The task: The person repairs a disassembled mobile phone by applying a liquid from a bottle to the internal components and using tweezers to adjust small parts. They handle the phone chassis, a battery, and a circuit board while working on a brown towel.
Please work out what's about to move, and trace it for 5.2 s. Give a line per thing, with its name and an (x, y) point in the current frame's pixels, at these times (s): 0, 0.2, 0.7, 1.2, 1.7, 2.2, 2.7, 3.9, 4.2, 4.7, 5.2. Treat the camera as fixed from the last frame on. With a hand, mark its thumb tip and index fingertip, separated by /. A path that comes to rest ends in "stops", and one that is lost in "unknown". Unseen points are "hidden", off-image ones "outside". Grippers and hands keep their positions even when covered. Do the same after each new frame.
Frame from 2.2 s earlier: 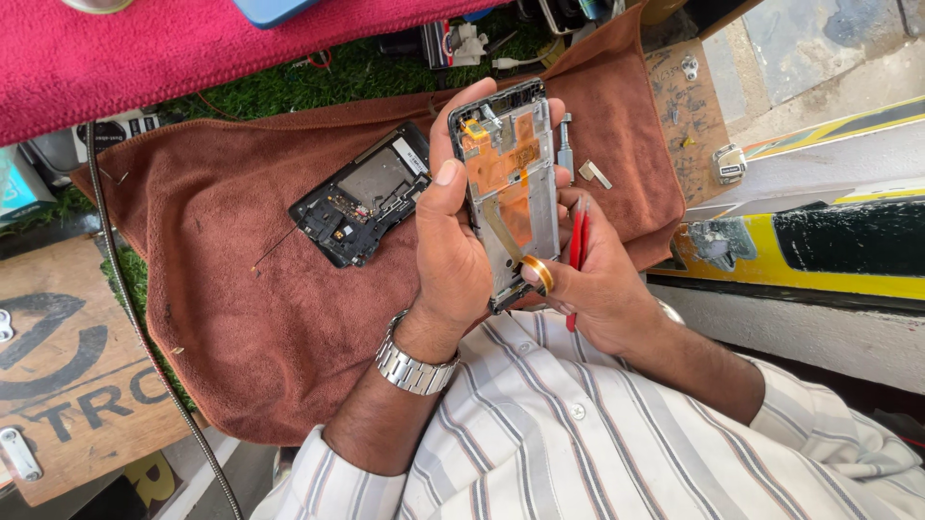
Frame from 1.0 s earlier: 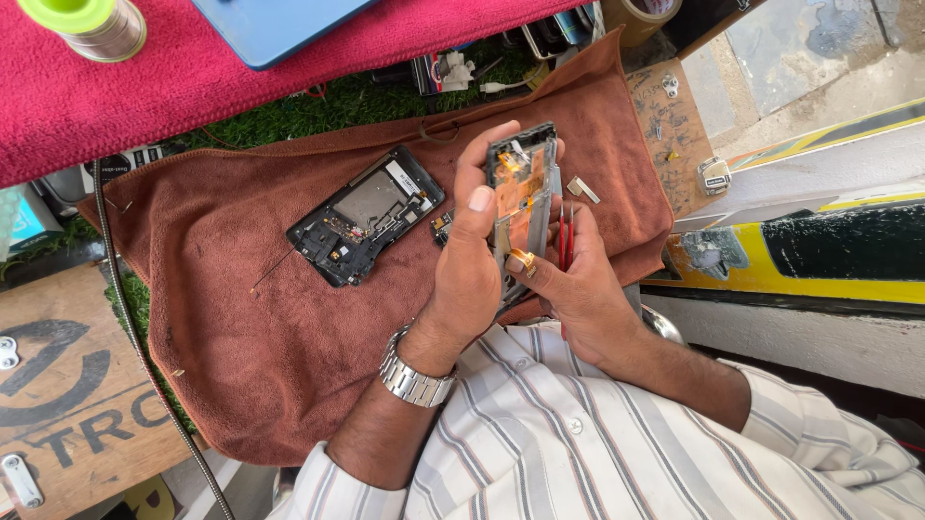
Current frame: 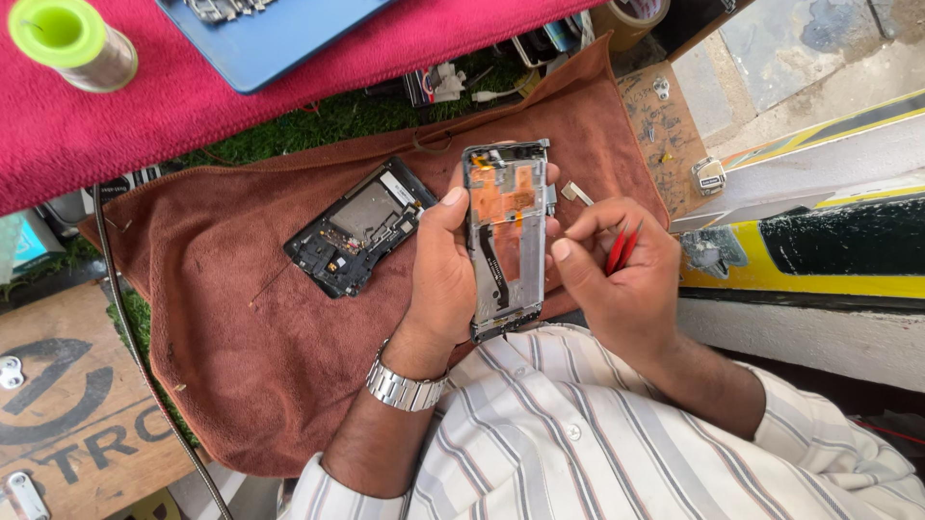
phone chassis with copper foil: (507, 238) (526, 252) (508, 238) (510, 223) (559, 230) stops
red tweezers: (622, 251) (586, 267) (584, 278) (605, 284) (617, 203) (608, 200) (603, 203) stops
left hand: (457, 187)/(517, 159) (476, 185)/(544, 180) (474, 176)/(526, 166) (480, 185)/(522, 159) (537, 275)/(558, 174) (543, 286)/(555, 176) (545, 285)/(552, 174) (524, 265)/(554, 177) (533, 276)/(553, 177) (530, 288)/(551, 174) (539, 280)/(553, 173)
right hand: (554, 242)/(571, 221) (537, 246)/(537, 218) (540, 257)/(548, 249) (558, 264)/(568, 255) (570, 206)/(577, 194) (564, 207)/(571, 194) stops

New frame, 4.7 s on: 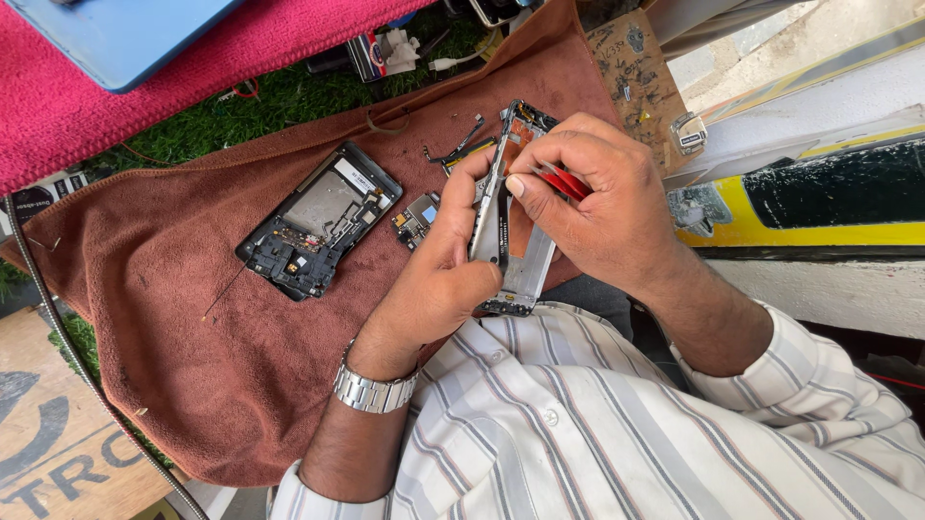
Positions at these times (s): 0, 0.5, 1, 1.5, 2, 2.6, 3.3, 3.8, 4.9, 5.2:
red tweezers: (564, 182) (564, 183) (567, 184) (564, 190) (559, 194) (556, 187) (558, 190) (557, 183) (552, 195) (560, 201)
left hand: (490, 278)/(503, 149) (500, 267)/(505, 148) (507, 265)/(505, 150) (508, 236)/(512, 163) (507, 204)/(518, 196) (514, 211)/(522, 185) (509, 208)/(516, 202) (514, 233)/(519, 180) (511, 209)/(515, 193) (508, 210)/(508, 204)

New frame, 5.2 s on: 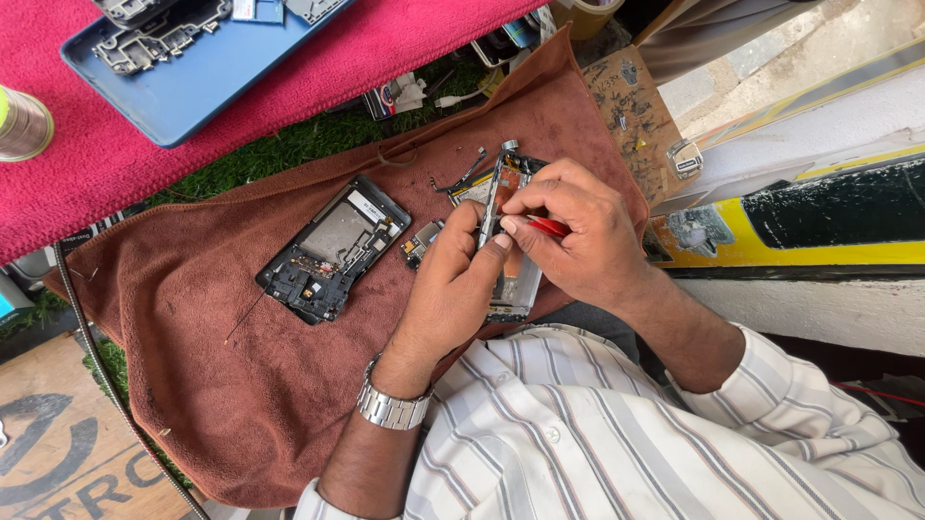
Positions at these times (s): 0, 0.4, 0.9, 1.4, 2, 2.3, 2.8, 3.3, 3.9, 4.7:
phone chassis with copper foil: (509, 237) (485, 225) (453, 200) (342, 203) (463, 247) (546, 308) (585, 331) (572, 309) (567, 300) (537, 265)
red tweezers: (548, 227) (593, 191) (583, 163) (538, 178) (551, 162) stops
small black flex cable: hidden (541, 187) hidden hidden hidden hidden hidden (494, 209) (495, 224) (514, 198)
left hand: (505, 234)/(505, 228) (464, 210)/(476, 215) (422, 198)/(449, 181) (299, 186)/(331, 163) (447, 227)/(467, 221) (564, 297)/(552, 288) (572, 345)/(599, 295) (557, 331)/(582, 283) (551, 320)/(561, 283) (538, 280)/(546, 233)
right hand: (509, 224)/(513, 204) (553, 193)/(558, 171) (582, 177)/(577, 136) (562, 174)/(566, 144) (514, 209)/(520, 188) (513, 204)/(519, 187) (497, 202)/(502, 185) (469, 202)/(473, 193) (474, 215)/(478, 212) (492, 201)/(491, 188)

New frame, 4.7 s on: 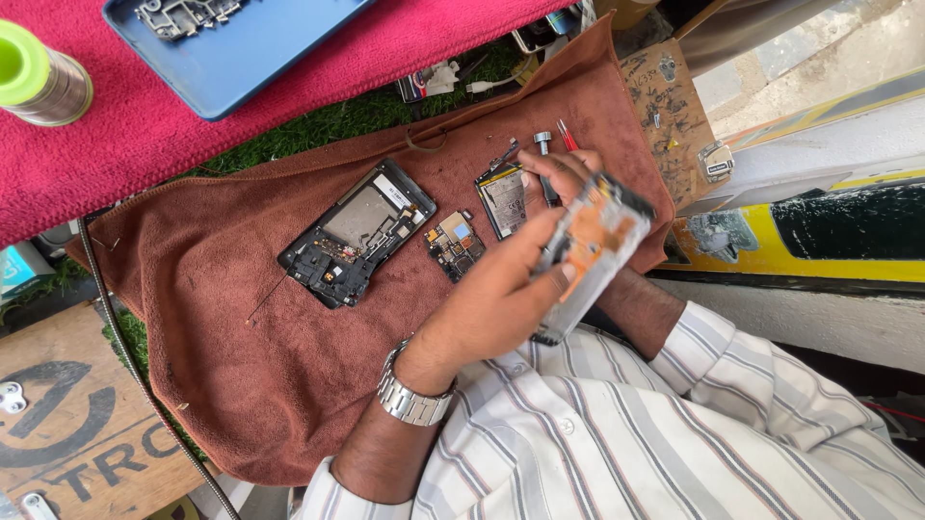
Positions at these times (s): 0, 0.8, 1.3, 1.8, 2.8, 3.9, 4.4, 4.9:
phone chassis with copper foil: (585, 257) (458, 197) (454, 206) (439, 167) stops
small black flex cable: (546, 188) (549, 174) (550, 165) (544, 222) (482, 185) (486, 183) (462, 174) (477, 181)
small metal blade: (585, 181) (585, 181) (585, 181) (585, 181) (585, 181) (585, 181) (585, 181) (557, 196)
left hand: (573, 272)/(585, 226) (472, 211)/(446, 157) (448, 198)/(415, 160) (538, 226)/(536, 214) (498, 201)/(484, 166) (496, 196)/(489, 167) (478, 199)/(469, 158) (491, 193)/(488, 164)
right hand: (523, 190)/(524, 175) (549, 162)/(544, 152) (552, 175)/(559, 157) (558, 233)/(559, 217) (577, 226)/(582, 185) (677, 139)/(685, 130) (581, 189)/(573, 161) (565, 200)/(562, 183)

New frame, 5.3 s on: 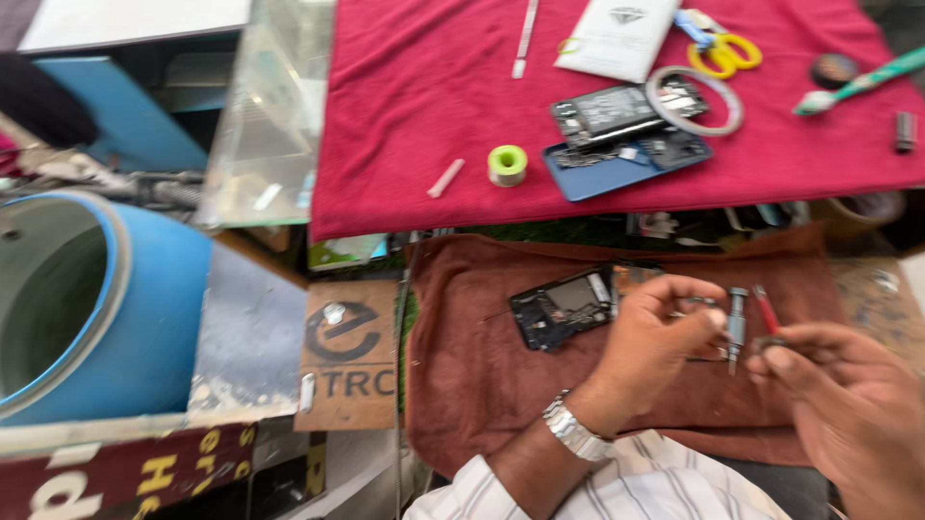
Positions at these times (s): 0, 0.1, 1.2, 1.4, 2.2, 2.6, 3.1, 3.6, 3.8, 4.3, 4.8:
small black flex cable: (702, 302) (702, 297) (739, 328) (768, 337) (773, 335) (775, 334) (777, 336) (777, 344) stops
small metal blade: (769, 345) (775, 346) (813, 351) (834, 361) (829, 356) (830, 354) (837, 356) (841, 356) stops
left hand: (716, 315)/(716, 296) (717, 312)/(714, 297) (749, 335)/(717, 298) (779, 345)/(744, 307) (786, 344)/(752, 307) (788, 345)/(752, 305) (787, 345)/(749, 310) (789, 349)/(749, 316) stops
right hand: (786, 355)/(789, 343) (795, 357)/(799, 349) (818, 377)/(836, 371) (840, 389)/(867, 386) (837, 381)/(861, 386) (838, 378)/(864, 380) (844, 382)/(869, 382) (842, 383)/(869, 385) (841, 384)/(868, 384) (850, 382)/(875, 382) (844, 385)/(867, 387)

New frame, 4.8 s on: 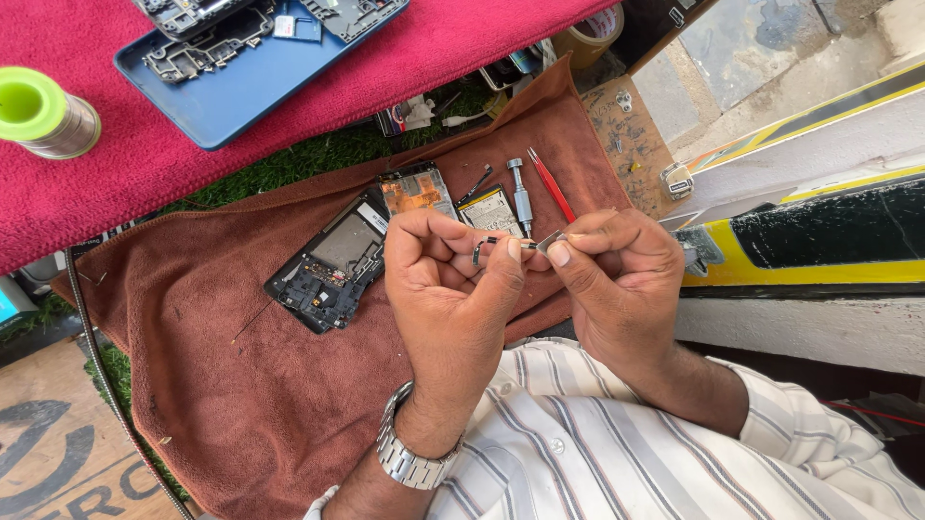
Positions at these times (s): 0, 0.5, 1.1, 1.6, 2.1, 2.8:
small black flex cable: (499, 241) (497, 240) (497, 231) (503, 227) (271, 170) outside
small metal blade: (549, 243) (546, 242) (548, 235) (546, 232) (549, 117) outside
left hand: (510, 244)/(461, 227) (507, 244)/(460, 234) (507, 236)/(488, 217) (515, 235)/(508, 219) (243, 190)/(209, 179) outside
right hand: (562, 251)/(578, 246) (558, 252)/(572, 244) (564, 243)/(577, 234) (561, 238)/(575, 232) (560, 123)/(580, 100) outside

